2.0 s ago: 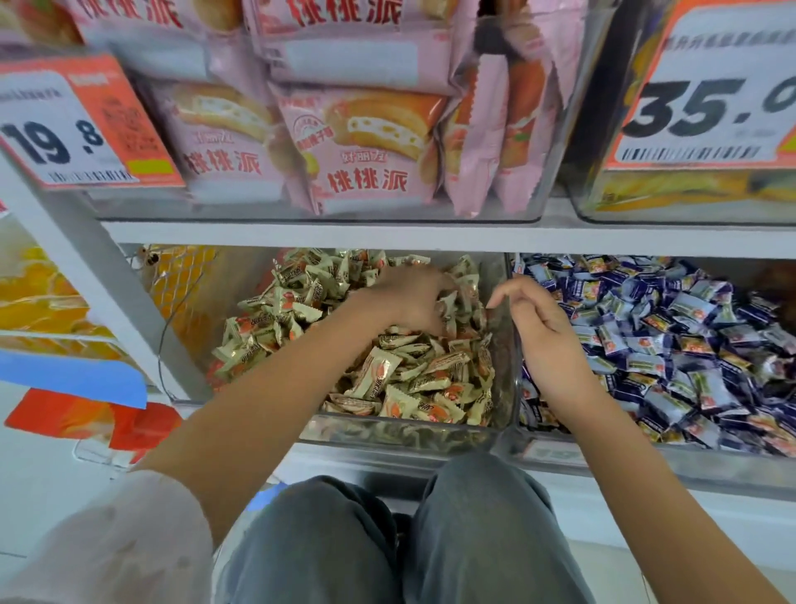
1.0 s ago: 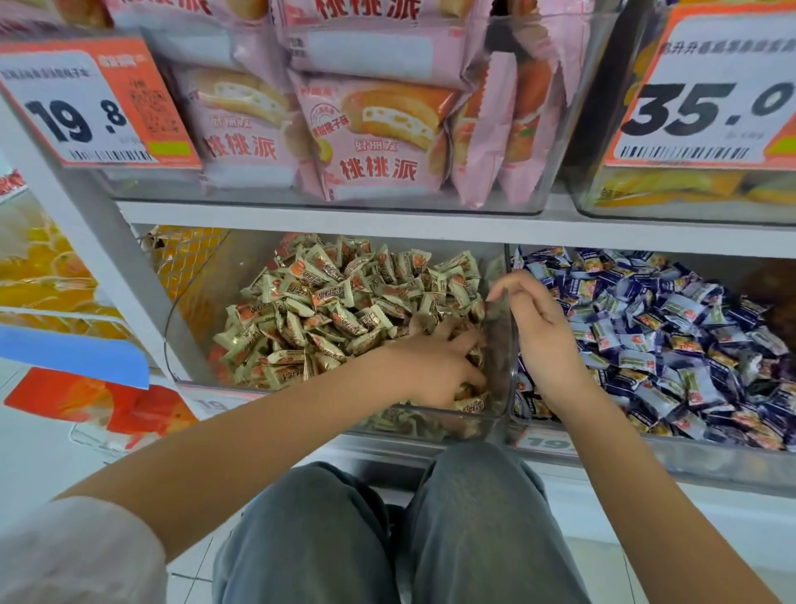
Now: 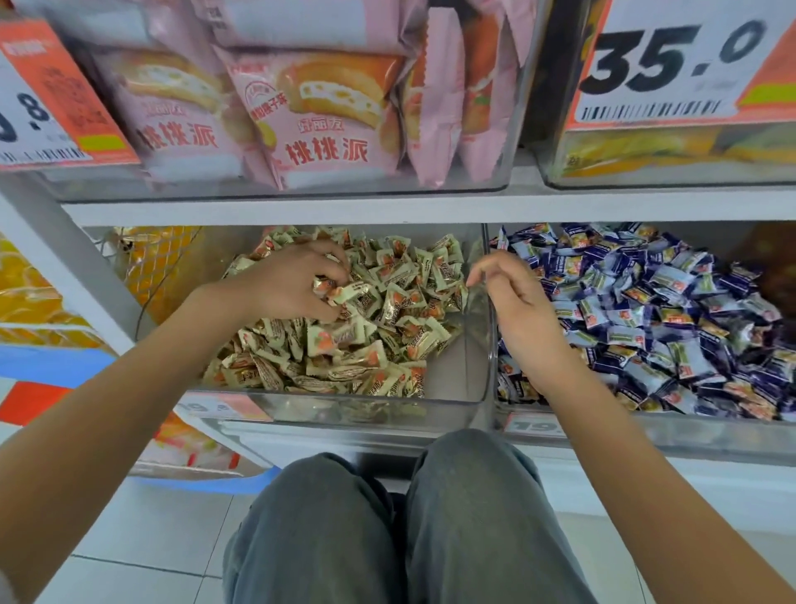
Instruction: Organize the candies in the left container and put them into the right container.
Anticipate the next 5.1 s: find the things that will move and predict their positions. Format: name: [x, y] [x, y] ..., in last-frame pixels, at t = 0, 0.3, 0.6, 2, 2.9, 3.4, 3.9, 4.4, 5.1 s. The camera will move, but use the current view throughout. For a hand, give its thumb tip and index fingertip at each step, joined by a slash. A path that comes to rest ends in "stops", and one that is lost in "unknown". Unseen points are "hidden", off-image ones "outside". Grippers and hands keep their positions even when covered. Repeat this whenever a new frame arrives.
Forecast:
pile of gold-wrapped candies: [348, 318] [348, 321] [334, 315] [335, 325] [341, 320] [346, 328] [348, 325] [366, 334] [367, 333]
left hand: [347, 322]/[342, 295] [418, 232]/[419, 238] [457, 323]/[463, 268] [311, 345]/[297, 278] [268, 330]/[285, 295] [288, 330]/[287, 292] [285, 327]/[282, 288] [357, 316]/[359, 236] [331, 298]/[346, 252]
right hand: [488, 277]/[464, 288] [486, 276]/[464, 287] [486, 276]/[465, 289] [333, 354]/[306, 325] [388, 340]/[386, 333] [329, 357]/[302, 279] [392, 363]/[375, 352] [358, 311]/[365, 233] [366, 312]/[356, 265]

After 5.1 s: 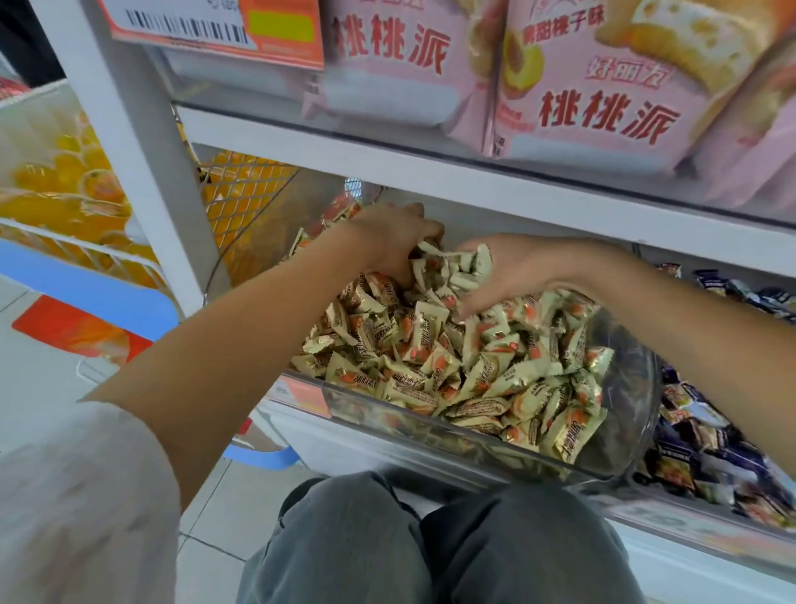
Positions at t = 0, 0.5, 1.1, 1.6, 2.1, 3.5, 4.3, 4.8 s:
pile of gold-wrapped candies: [442, 339] [431, 338] [449, 331] [435, 331] [421, 328] [417, 338] [435, 337] [419, 338]
left hand: [409, 290]/[434, 241] [376, 286]/[407, 252] [479, 391]/[498, 301] [437, 366]/[453, 299] [400, 320]/[410, 280] [334, 297]/[319, 247] [342, 322]/[347, 301] [342, 317]/[347, 302]
right hand: [455, 317]/[446, 260] [503, 374]/[478, 324] [532, 367]/[497, 257] [476, 383]/[452, 276] [453, 353]/[423, 267] [322, 247]/[333, 225] [445, 334]/[423, 304] [426, 315]/[416, 288]

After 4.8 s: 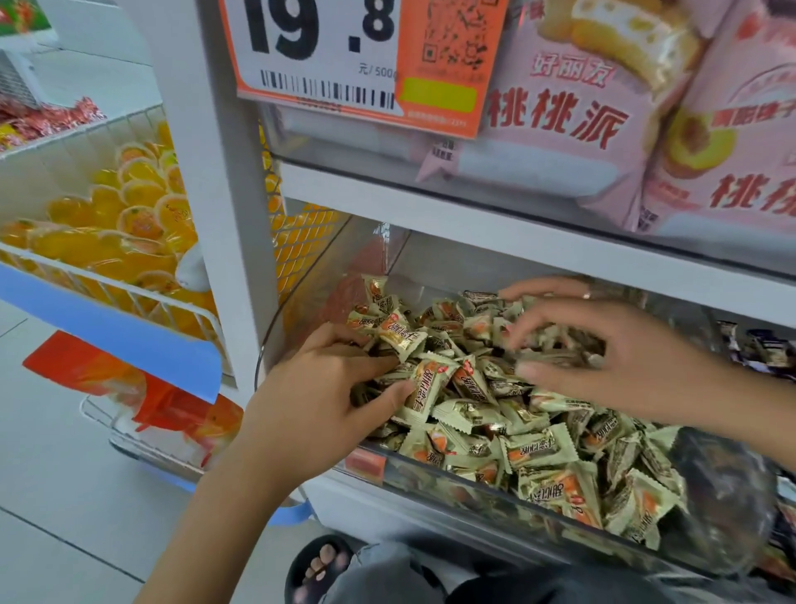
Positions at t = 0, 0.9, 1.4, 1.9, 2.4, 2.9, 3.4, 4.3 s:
pile of gold-wrapped candies: [498, 405] [493, 395] [499, 401] [504, 391] [503, 388] [495, 391] [484, 351] [520, 389]
left hand: [412, 378]/[401, 355] [312, 446]/[323, 417] [291, 452]/[322, 419] [294, 453]/[322, 426] [301, 448]/[325, 425] [320, 415]/[334, 414] [462, 338]/[450, 302] outside/[736, 372]
right hand: [517, 385]/[495, 351] [410, 330]/[374, 299] [396, 409]/[334, 395] [481, 369]/[438, 360] [475, 480]/[370, 430] [434, 368]/[384, 302] [445, 376]/[459, 325] [793, 426]/[764, 352]

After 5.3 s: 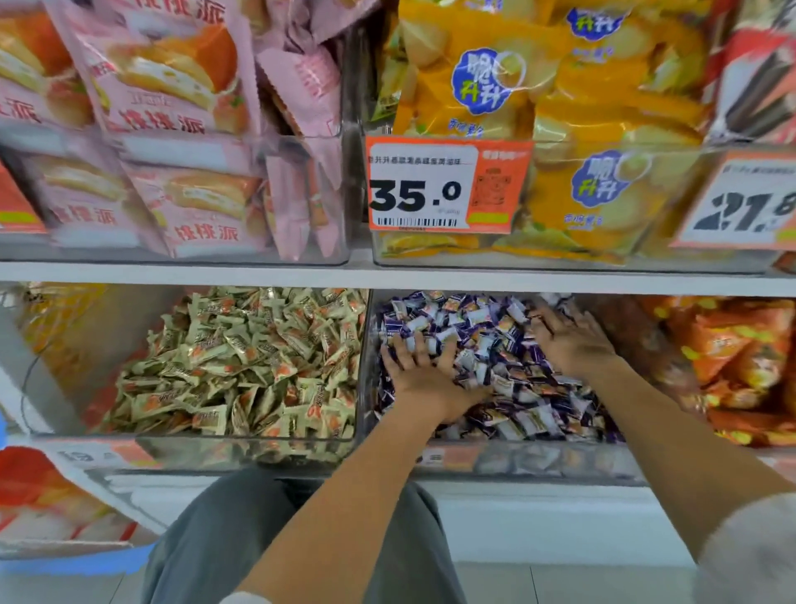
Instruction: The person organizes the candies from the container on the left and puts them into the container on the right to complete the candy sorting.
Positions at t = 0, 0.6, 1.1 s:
left hand: [490, 387]/[449, 335] [495, 411]/[466, 358] [473, 401]/[450, 349]
right hand: [532, 323]/[535, 304] [578, 418]/[550, 365] [490, 392]/[492, 354]

